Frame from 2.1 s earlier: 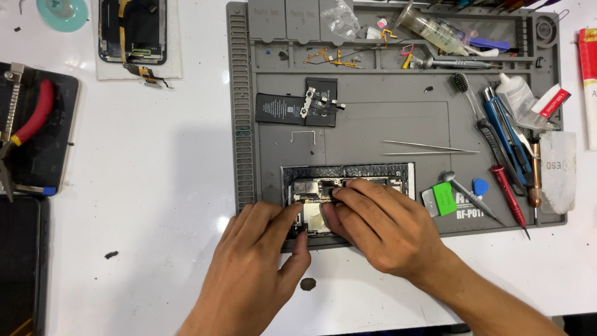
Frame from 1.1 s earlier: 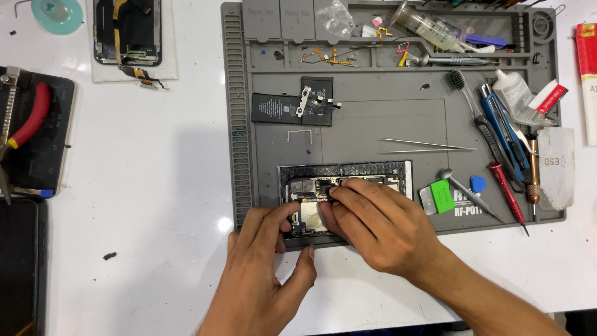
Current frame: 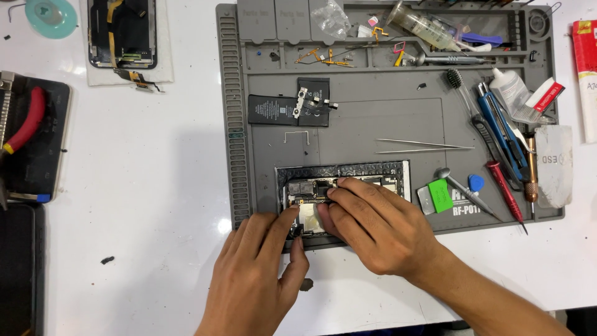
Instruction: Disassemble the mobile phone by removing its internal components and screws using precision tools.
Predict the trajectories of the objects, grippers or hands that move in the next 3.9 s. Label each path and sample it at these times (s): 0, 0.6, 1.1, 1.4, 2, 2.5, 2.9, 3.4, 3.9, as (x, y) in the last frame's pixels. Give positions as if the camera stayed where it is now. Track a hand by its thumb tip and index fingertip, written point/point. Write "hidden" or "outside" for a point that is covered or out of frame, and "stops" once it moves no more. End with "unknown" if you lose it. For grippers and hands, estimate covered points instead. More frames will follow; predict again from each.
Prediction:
left hand: (297, 239)/(296, 210) (294, 234)/(298, 210) (295, 232)/(296, 211) (299, 229)/(294, 211) (301, 198)/(292, 189) (299, 191)/(311, 186) stops
right hand: (316, 206)/(336, 210) (321, 210)/(329, 203) (317, 209)/(330, 193) (317, 212)/(327, 202) (313, 212)/(327, 207) (332, 218)/(347, 215) (345, 206)/(355, 185) (338, 210)/(348, 184) (347, 197)/(354, 189)

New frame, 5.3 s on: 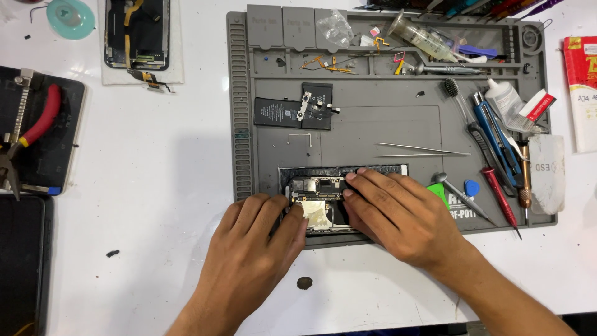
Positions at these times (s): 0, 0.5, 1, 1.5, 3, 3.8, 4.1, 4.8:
metal tweezers: (424, 151) (424, 151) (424, 151) (424, 151) (424, 151) (424, 151) (419, 151) (384, 216)
left hand: (304, 216)/(298, 208) (289, 196)/(304, 192) (313, 200)/(314, 176) (306, 199)/(312, 180) (310, 200)/(313, 179) (309, 199)/(304, 183) (310, 199)/(307, 184) (307, 197)/(300, 194)
right hand: (346, 200)/(349, 195) (347, 202)/(356, 205) (339, 203)/(347, 187) (342, 208)/(342, 184) (345, 208)/(346, 194) (449, 207)/(451, 198) (424, 157)/(424, 142) (396, 227)/(394, 214)

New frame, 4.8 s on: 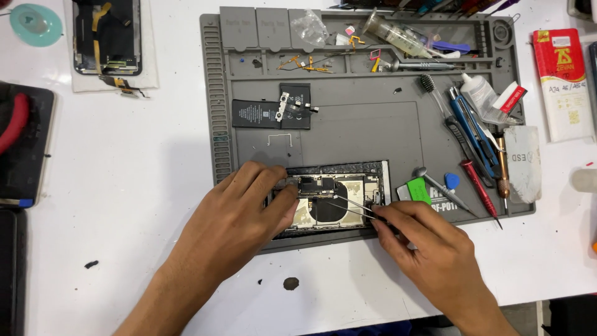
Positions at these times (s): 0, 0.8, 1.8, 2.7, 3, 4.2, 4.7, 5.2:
phone logic board: (315, 188) (315, 187) (320, 187) (331, 198) (331, 202) (307, 209) (388, 106) (336, 86)
metal tweezers: (366, 212) (347, 214) (342, 217) (350, 222) (371, 223) (382, 224) (411, 210) (411, 210)
opened phone chassis: (328, 203) (329, 202) (328, 202) (327, 203) (330, 203) (327, 206) (321, 208) (328, 189)
left hand: (291, 197)/(283, 194) (294, 193)/(291, 189) (289, 193)/(297, 196) (323, 202)/(318, 189) (325, 206)/(324, 195) (277, 210)/(282, 192) (284, 216)/(277, 179) (275, 258)/(304, 248)
right hand: (379, 222)/(377, 210) (350, 220)/(359, 212) (343, 222)/(346, 211) (346, 227)/(352, 211) (377, 234)/(384, 217) (340, 222)/(341, 215) (421, 104)/(419, 107) (364, 75)/(365, 81)

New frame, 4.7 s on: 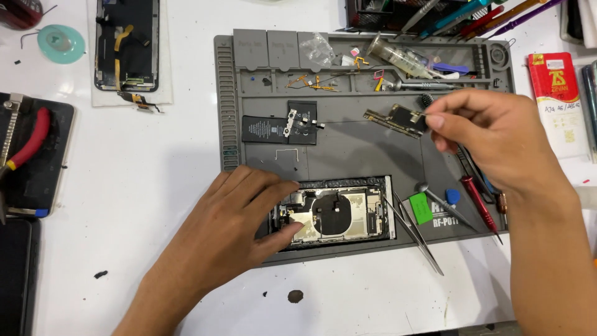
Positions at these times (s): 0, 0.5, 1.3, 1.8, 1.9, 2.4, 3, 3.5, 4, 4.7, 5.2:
phone logic board: (401, 120) (354, 101) (353, 94) (354, 97) (349, 94) (347, 101) (346, 112) stops
metal tweezers: (414, 233) (414, 233) (414, 233) (414, 233) (414, 233) (414, 233) (414, 233) (410, 214) (466, 251) (487, 255) (487, 255)
silver precision screwdriver: (444, 205) (444, 205) (444, 205) (444, 205) (444, 205) (444, 205) (444, 205) (444, 205) (444, 205) (479, 171) (494, 155)
opened phone chassis: (332, 216) (340, 197) (340, 197) (340, 197) (340, 197) (340, 197) (340, 197) (335, 206) (327, 206) stops
left hand: (299, 222)/(293, 187) (297, 260)/(325, 251) (300, 74)/(307, 71) (317, 56)/(323, 52) (345, 41)/(352, 36) outside (289, 209)/(302, 204) (322, 243)/(312, 164) (307, 193)/(305, 179) (348, 244)/(336, 172) (353, 220)/(351, 179)
right hand: (429, 118)/(426, 121) (373, 91)/(374, 96) (361, 105)/(366, 81) (369, 106)/(362, 88) (370, 103)/(361, 86) (373, 105)/(361, 92) (449, 124)/(447, 120) (408, 228)/(415, 215) (455, 247)/(463, 237) (463, 189)/(472, 177) (462, 179)/(512, 133)

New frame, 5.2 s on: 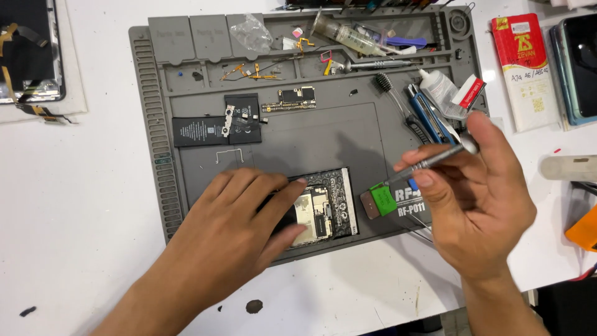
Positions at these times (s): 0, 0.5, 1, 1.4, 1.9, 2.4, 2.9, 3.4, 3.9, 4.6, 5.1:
silver precision screwdriver: (427, 162) (376, 224) (428, 214) (366, 191) (358, 180) (372, 182) (384, 186) (425, 169) (535, 199) (559, 212) (559, 212)
bunch of tools: brush, blue cutter, red screwdriver: (424, 126) (424, 126) (424, 126) (424, 126) (424, 126) (424, 126) (424, 126) (424, 126) (424, 126) (443, 139) (446, 146)
opened phone chassis: (278, 219) (278, 228) (278, 227) (278, 227) (280, 228) (271, 222) (270, 221) (268, 227) (275, 230) (275, 226) (273, 224)
left hand: (306, 230)/(299, 184) (321, 196)/(308, 200) (309, 190)/(297, 203) (301, 190)/(302, 198) (302, 197)/(312, 196) (354, 235)/(346, 225) (351, 239)/(347, 233) (344, 250)/(339, 223) (297, 265)/(295, 198) (299, 259)/(294, 198) (296, 256)/(292, 196)
right hand: (420, 175)/(471, 117) (378, 218)/(365, 172) (441, 210)/(456, 169) (371, 198)/(402, 163) (363, 189)/(400, 163) (354, 204)/(383, 153) (341, 224)/(382, 148) (379, 199)/(409, 148) (518, 198)/(528, 188) (432, 175)/(451, 162) (428, 174)/(453, 137)

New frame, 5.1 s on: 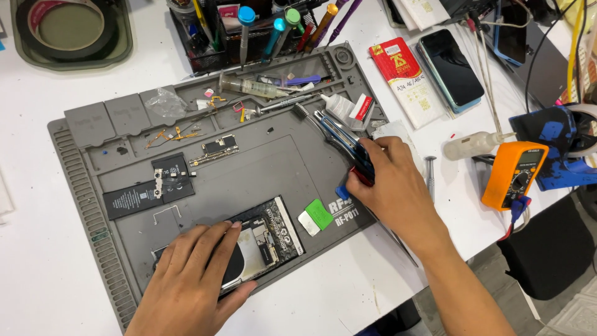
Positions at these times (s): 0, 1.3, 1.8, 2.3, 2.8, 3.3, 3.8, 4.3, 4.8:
metal tweezers: (399, 243) (399, 243) (399, 243) (392, 231) (440, 162) (442, 157) (431, 157) (418, 158) (418, 158)
bunch of tools: brush, blue cutter, red screwdriver: (349, 149) (388, 140) (437, 165) (434, 162) stops
silver precision screwdriver: (285, 104) (285, 104) (285, 104) (285, 104) (285, 104) (285, 104) (285, 104) (285, 108) (300, 173)
right hand: (354, 176)/(363, 140) (390, 164)/(407, 159) (437, 180)/(453, 161) (396, 235)/(397, 222) (438, 171)/(444, 160) (437, 158)/(443, 144) (415, 132)/(416, 123) (305, 112)/(308, 102) (280, 197)/(315, 119)

